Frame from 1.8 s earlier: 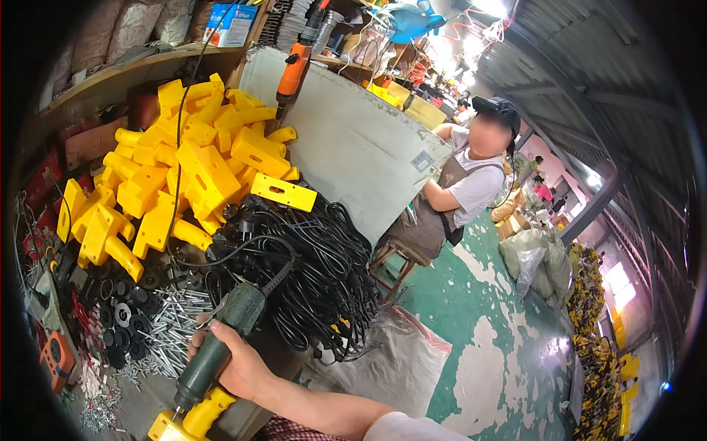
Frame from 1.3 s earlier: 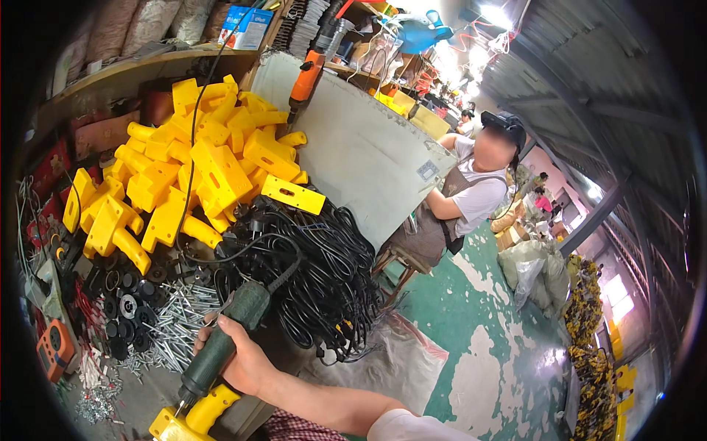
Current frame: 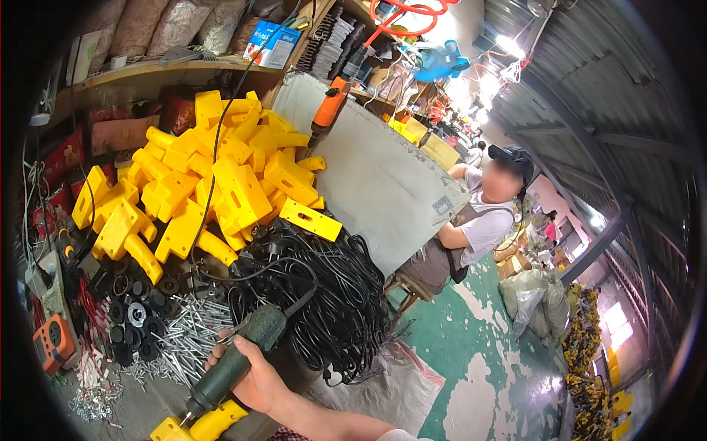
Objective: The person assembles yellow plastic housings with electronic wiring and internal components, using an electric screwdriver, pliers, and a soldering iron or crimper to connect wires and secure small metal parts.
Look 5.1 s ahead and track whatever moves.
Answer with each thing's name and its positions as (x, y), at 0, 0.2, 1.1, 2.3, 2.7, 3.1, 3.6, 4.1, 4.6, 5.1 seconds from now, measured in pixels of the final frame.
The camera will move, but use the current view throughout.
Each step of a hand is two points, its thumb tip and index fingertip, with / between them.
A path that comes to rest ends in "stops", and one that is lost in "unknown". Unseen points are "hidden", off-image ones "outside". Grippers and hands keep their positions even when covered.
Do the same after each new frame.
dark green electric screwdriver: (237, 359) (237, 358) (231, 352) (281, 381) (284, 389) stops
yellow pipe welder with metal plate and cord: (179, 431) (179, 433) (182, 433) outside stops
left hand: outside outside outside/(152, 440) outside outside outside (113, 434)/(105, 421) (111, 437)/(105, 422) (115, 436)/(110, 424) unknown
right hand: (238, 339)/(220, 335) (237, 340)/(221, 337) (235, 328)/(219, 328) (308, 352)/(273, 333) (309, 358)/(276, 342) stops

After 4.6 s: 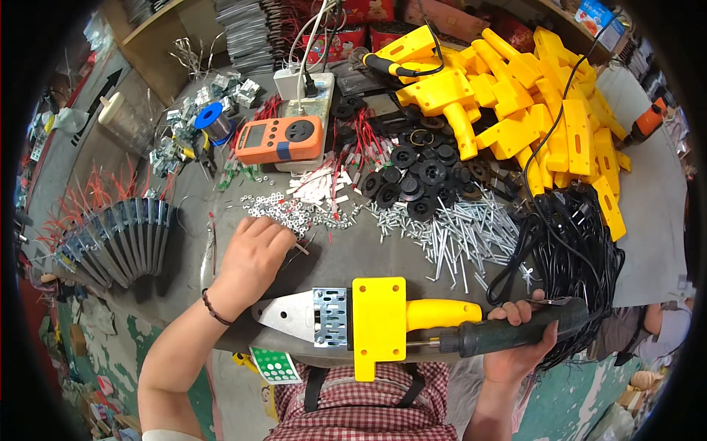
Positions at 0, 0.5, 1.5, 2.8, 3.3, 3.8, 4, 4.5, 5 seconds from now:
dark green electric screwdriver: (508, 332) (510, 331) (507, 338) (509, 334) (616, 194) (611, 228) stops
yellow pipe welder with metal plate and cord: (379, 320) (379, 320) (377, 322) (372, 317) (373, 322) (371, 321) (383, 320) (366, 300) (376, 306)
round black knob: hidden hidden hidden hidden hidden hidden (469, 176) (469, 313) (406, 337)
left hand: (276, 253)/(288, 242) (243, 286)/(249, 277) (328, 354)/(322, 353) (333, 346)/(330, 341) (336, 359)/(346, 285) (333, 335)/(335, 321) (350, 333)/(350, 295) (339, 332)/(314, 269) (367, 353)/(356, 295)
right hand: (557, 321)/(542, 289) (555, 321)/(542, 287) (554, 328)/(540, 299) (553, 328)/(539, 300) (581, 210)/(593, 195) (455, 200)/(462, 181) (468, 191)/(473, 166) (452, 339)/(462, 321) (407, 356)/(421, 330)

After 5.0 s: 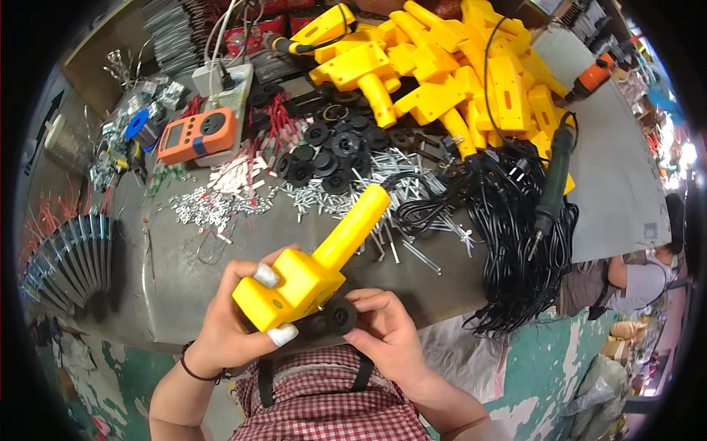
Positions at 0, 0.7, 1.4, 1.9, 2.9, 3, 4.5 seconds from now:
yellow pipe welder with metal plate and cord: (296, 287) (298, 296) (290, 293) (302, 298) (214, 297) stops
round black knob: (340, 316) (345, 318) (320, 309) (275, 304) (205, 292) (204, 292) (195, 287)
black power cord with plug: (429, 209) (429, 209) (429, 209) (426, 202) (269, 169) (269, 169) (308, 145)
left hand: (295, 337)/(271, 277) (309, 340)/(286, 287) (300, 334)/(268, 289) (311, 336)/(284, 289) (192, 271)/(181, 246) (193, 276)/(182, 251) (207, 282)/(184, 290)
right hand: (345, 337)/(353, 307) (344, 329)/(350, 305) (315, 324)/(329, 299) (448, 146)/(453, 134) (235, 119)/(216, 101) (232, 116)/(214, 101) (206, 159)/(198, 107)

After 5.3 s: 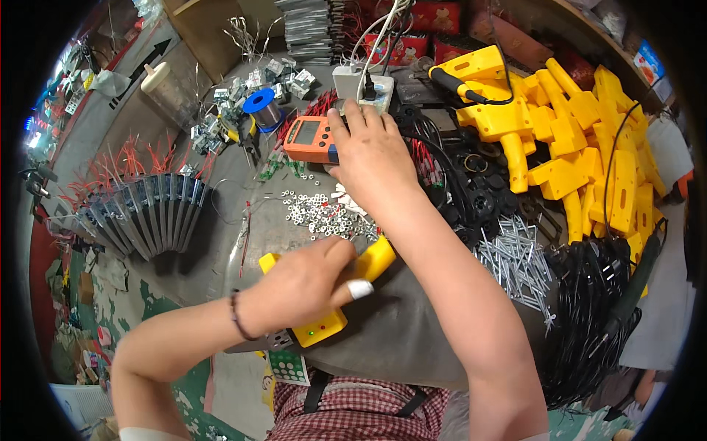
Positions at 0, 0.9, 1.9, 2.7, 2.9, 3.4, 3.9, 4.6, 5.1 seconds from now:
yellow pipe welder with metal plate and cord: (312, 309) (224, 335) (231, 330) hidden hidden hidden hidden hidden hidden
black power cord with plug: (447, 193) (400, 261) (247, 338) hidden hidden hidden hidden hidden hidden
metal heating plate with red wires: hidden hidden hidden hidden (238, 257) (305, 316) (349, 337) (324, 329) (332, 326)
black spacer plate: hidden hidden hidden hidden hidden (537, 212) (426, 314) (406, 325) (389, 340)
yellow housing half with four corner holes: (495, 119) (495, 119) (495, 119) (495, 119) (495, 119) (495, 119) (495, 119) (495, 119) (520, 107)
left hand: (349, 290)/(343, 265) (259, 345)/(244, 306) (240, 351)/(241, 348) (155, 237)/(141, 240) (212, 293)/(197, 288) (373, 355)/(386, 309) (372, 334)/(391, 324) (389, 356)/(403, 306) (398, 355)/(408, 310)
right hand: (338, 162)/(339, 109) (370, 117)/(327, 52) (272, 332)/(250, 329) (296, 345)/(280, 337) (394, 312)/(387, 297) (547, 225)/(546, 221) (450, 328)/(457, 316) (391, 343)/(437, 275) (525, 163)/(543, 148)

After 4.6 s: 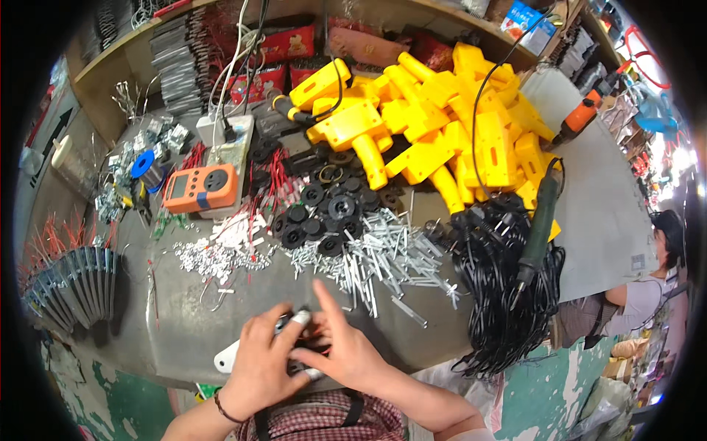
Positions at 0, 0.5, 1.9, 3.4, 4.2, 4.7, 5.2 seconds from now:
black spacer plate: (307, 334) (299, 352) hidden hidden hidden hidden (297, 340)
yellow housing half with four corner holes: (351, 123) (368, 112) (392, 218) stops
yellow housing half with dial hole: hidden hidden (270, 319) (268, 319) (308, 318) (389, 316) (329, 323)
long silver screw: hidden hidden hidden (323, 338) (345, 350) (356, 356) (312, 358)
long silver screw: hidden hidden hidden (263, 286) (314, 293) (345, 295) (289, 316)
left hand: (307, 366)/(297, 318) (315, 363)/(304, 320) (308, 351)/(297, 300) (272, 345)/(271, 299) (318, 354)/(302, 298) (329, 367)/(316, 307) (312, 366)/(278, 302)
right hand: (299, 353)/(320, 283) (380, 161)/(397, 142) (389, 337)/(400, 308) (350, 350)/(341, 338) (372, 335)/(360, 294) (422, 335)/(416, 289) (373, 326)/(346, 290)

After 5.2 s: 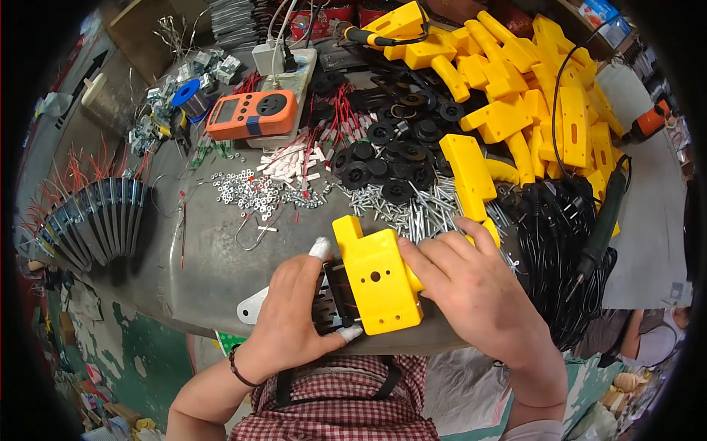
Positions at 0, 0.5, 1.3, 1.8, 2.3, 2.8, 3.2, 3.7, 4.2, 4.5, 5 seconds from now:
dark green electric screwdriver: (603, 224) (603, 224) (615, 209) (535, 279) (496, 291) (487, 294) (488, 294) (480, 294) (486, 292) stops
metal heating plate with red wires: (271, 305) (272, 307) (264, 299) (263, 311) (254, 313) (286, 319) (286, 319) (292, 325) (288, 323) (293, 326) (294, 326)
black spacer plate: (338, 295) (339, 299) (318, 306) (326, 326) (320, 331) (327, 323) (327, 323) (323, 324) stops
yellow housing half with dial hole: (379, 280) (371, 286) (350, 294) (357, 319) stops
left hand: (349, 328)/(324, 248) (342, 332)/(329, 247) (334, 345)/(307, 257) (338, 369)/(330, 288) (334, 370)/(326, 288) (235, 237)/(234, 221) (264, 276)/(260, 270) (300, 304)/(291, 303) (306, 307)/(300, 287) stops
right hand: (430, 292)/(409, 245) (413, 310)/(399, 256) (584, 217)/(612, 206) (566, 272)/(546, 243) (537, 282)/(523, 257) (532, 287)/(520, 259) (533, 286)/(521, 258) (534, 288)/(520, 260) (538, 286)/(525, 255) stops

